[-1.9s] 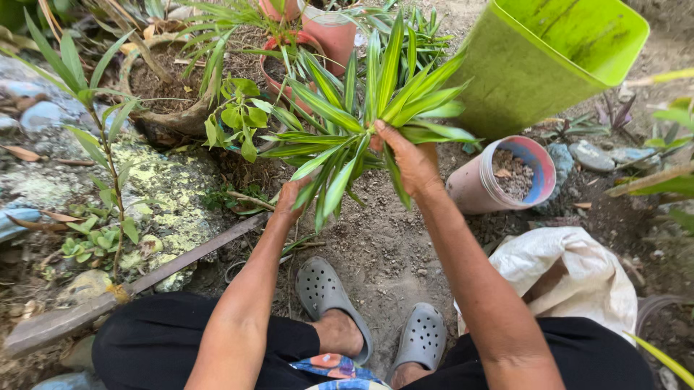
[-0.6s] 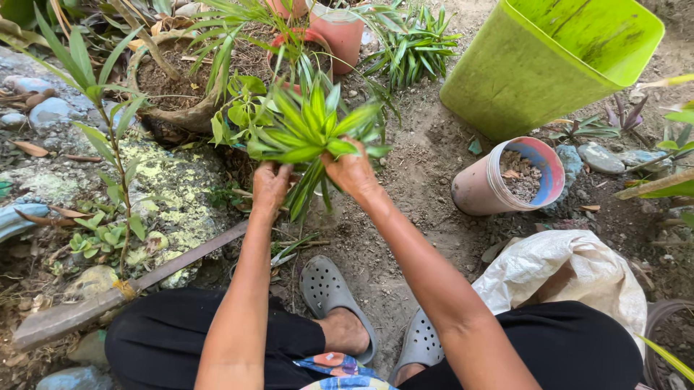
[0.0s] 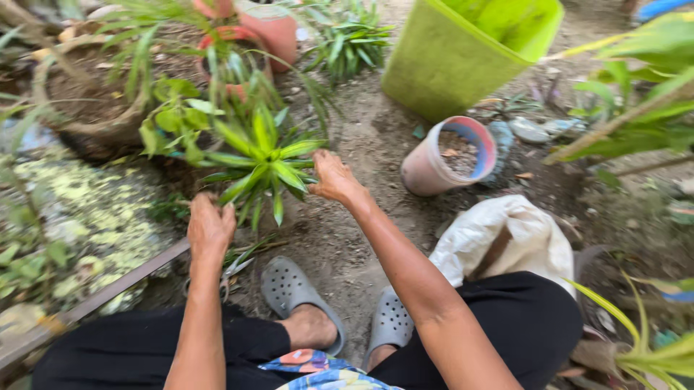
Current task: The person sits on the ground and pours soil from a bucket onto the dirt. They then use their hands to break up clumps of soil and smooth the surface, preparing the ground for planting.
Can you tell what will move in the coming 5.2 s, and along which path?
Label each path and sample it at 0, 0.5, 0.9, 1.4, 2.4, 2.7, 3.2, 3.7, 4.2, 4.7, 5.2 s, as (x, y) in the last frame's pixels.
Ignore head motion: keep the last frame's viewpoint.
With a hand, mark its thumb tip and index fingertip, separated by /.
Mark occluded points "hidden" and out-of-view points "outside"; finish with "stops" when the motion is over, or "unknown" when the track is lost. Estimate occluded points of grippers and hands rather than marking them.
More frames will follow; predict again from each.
small pale pink bucket with red and blue interior: (449, 156) (449, 156) (450, 148) (436, 149) (404, 170) (398, 171) stops
machete with wooden handle: (76, 312) (76, 312) (76, 312) (76, 312) (76, 312) (76, 312) (76, 312) (93, 289) (94, 293) (281, 239) (304, 227)
left hand: (230, 206)/(214, 198) (305, 203)/(305, 218) (325, 246)/(320, 244) (373, 225)/(371, 220) (331, 248)/(326, 238) (235, 245)/(234, 242) (181, 239)/(182, 235) (186, 251)/(176, 234) (199, 248)/(209, 242) (328, 212)/(335, 193) (353, 205)/(359, 182)
right hand: (311, 190)/(316, 156) (453, 157)/(448, 155) (481, 148)/(500, 139) (468, 145)/(470, 133) (372, 184)/(377, 158) (373, 187)/(374, 159) (377, 189)/(374, 159) (367, 175)/(370, 155) (369, 171)/(369, 153) (373, 176)/(373, 158) (373, 177)/(373, 159)

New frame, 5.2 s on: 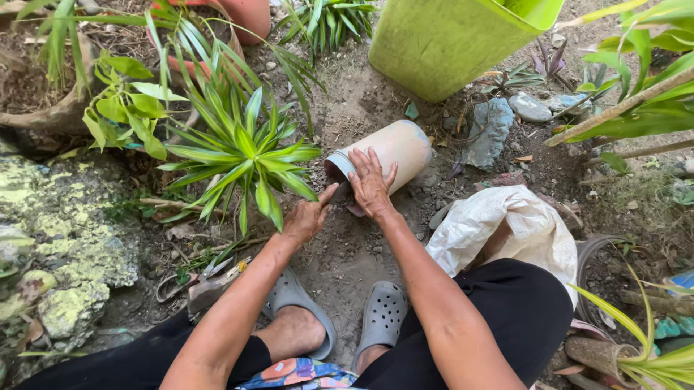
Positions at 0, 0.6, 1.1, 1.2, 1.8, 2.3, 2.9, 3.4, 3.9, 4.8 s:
machete with wooden handle: (271, 244) (240, 260) (268, 252) (262, 253) (252, 258) (264, 255) (265, 258) (271, 251) (231, 302) (2, 334)
left hand: (330, 209)/(336, 183) (290, 239)/(317, 212) (309, 216)/(328, 186) (305, 217)/(327, 189) (298, 222)/(319, 193) (308, 211)/(327, 186) (324, 208)/(329, 192) (321, 222)/(341, 198) (286, 260)/(303, 231) (130, 272)/(119, 276)

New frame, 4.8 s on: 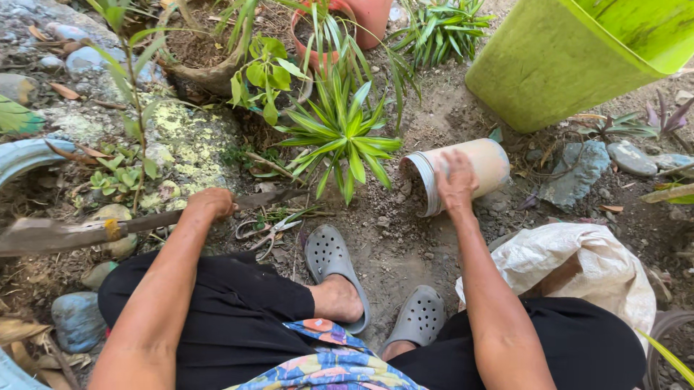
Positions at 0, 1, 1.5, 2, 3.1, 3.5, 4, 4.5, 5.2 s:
small pale pink bucket with red and blue interior: (458, 174) (463, 182) (480, 183) (463, 191) (506, 147) (524, 162) (513, 109) (526, 93) (557, 46)
machete with wooden handle: (146, 222) (190, 205) stops
left hand: (233, 208)/(224, 210) (451, 192)/(441, 178) (445, 204)/(446, 188) (416, 218)/(413, 207) (425, 174)/(430, 154) (479, 168)/(476, 146) (501, 164)/(503, 150) (516, 146)/(519, 136) (537, 100)/(548, 86)
right hand: (438, 172)/(446, 155) (519, 199)/(494, 181) (549, 193)/(523, 173) (534, 173)/(508, 164) (632, 154)/(589, 126) (583, 189)/(564, 167) (477, 202)/(494, 204) (460, 193)/(464, 192) (481, 175)/(485, 166)

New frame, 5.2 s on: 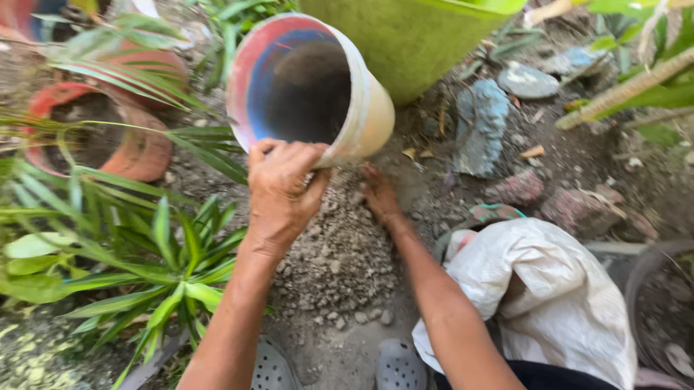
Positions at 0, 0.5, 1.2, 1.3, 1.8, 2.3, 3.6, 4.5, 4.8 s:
small pale pink bucket with red and blue interior: (308, 92) (308, 87) (284, 102) (272, 107) (276, 90) (273, 89) (274, 93) stops
left hand: (331, 171)/(330, 153) (328, 158)/(328, 140) (302, 136)/(310, 132) (298, 140)/(303, 135) (309, 128)/(311, 127) (309, 128)/(309, 123) (310, 133)/(310, 126) stops
right hand: (363, 186)/(362, 170) (344, 210)/(334, 203) (388, 163)/(387, 157) (406, 145)/(405, 138) (359, 161)/(357, 147) (365, 165)/(365, 148) (423, 136)/(423, 128) (418, 141)/(438, 126) (364, 202)/(355, 196)

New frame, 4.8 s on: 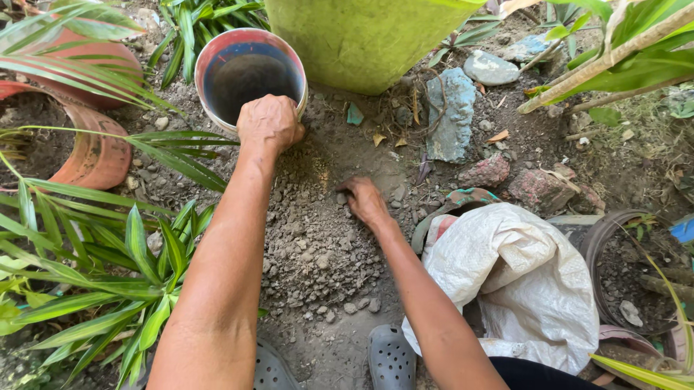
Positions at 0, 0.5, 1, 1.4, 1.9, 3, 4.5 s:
right hand: (347, 194)/(337, 189) (348, 198)/(344, 190) (335, 196)/(324, 195) (323, 214)/(308, 198) (335, 196)/(325, 204) (353, 221)/(351, 203) (402, 198)/(397, 185)

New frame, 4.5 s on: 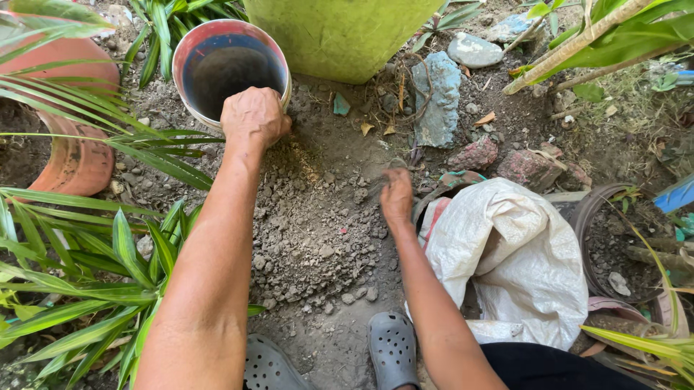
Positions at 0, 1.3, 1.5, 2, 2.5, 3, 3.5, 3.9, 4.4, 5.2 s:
small pale pink bucket with red and blue interior: (232, 76) (233, 78) (234, 77) (235, 76) (231, 73) (229, 77) (231, 75) (234, 78) (239, 100) (374, 136)
left hand: (281, 121)/(274, 117) (283, 119)/(274, 114) (283, 121)/(275, 114) (279, 119)/(274, 114) (279, 116)/(273, 109) (277, 119)/(271, 113) (275, 119)/(269, 113) (275, 117)/(268, 117) (278, 147)/(284, 147) (384, 195)/(386, 179)
right hand: (390, 187)/(384, 174) (370, 165)/(367, 163) (405, 120)/(410, 109) (348, 175)/(349, 164) (349, 157)/(348, 150) (321, 163)/(314, 156) (321, 219)/(311, 211) (291, 160)/(294, 148) (292, 216)/(290, 207) (351, 203)/(364, 188)

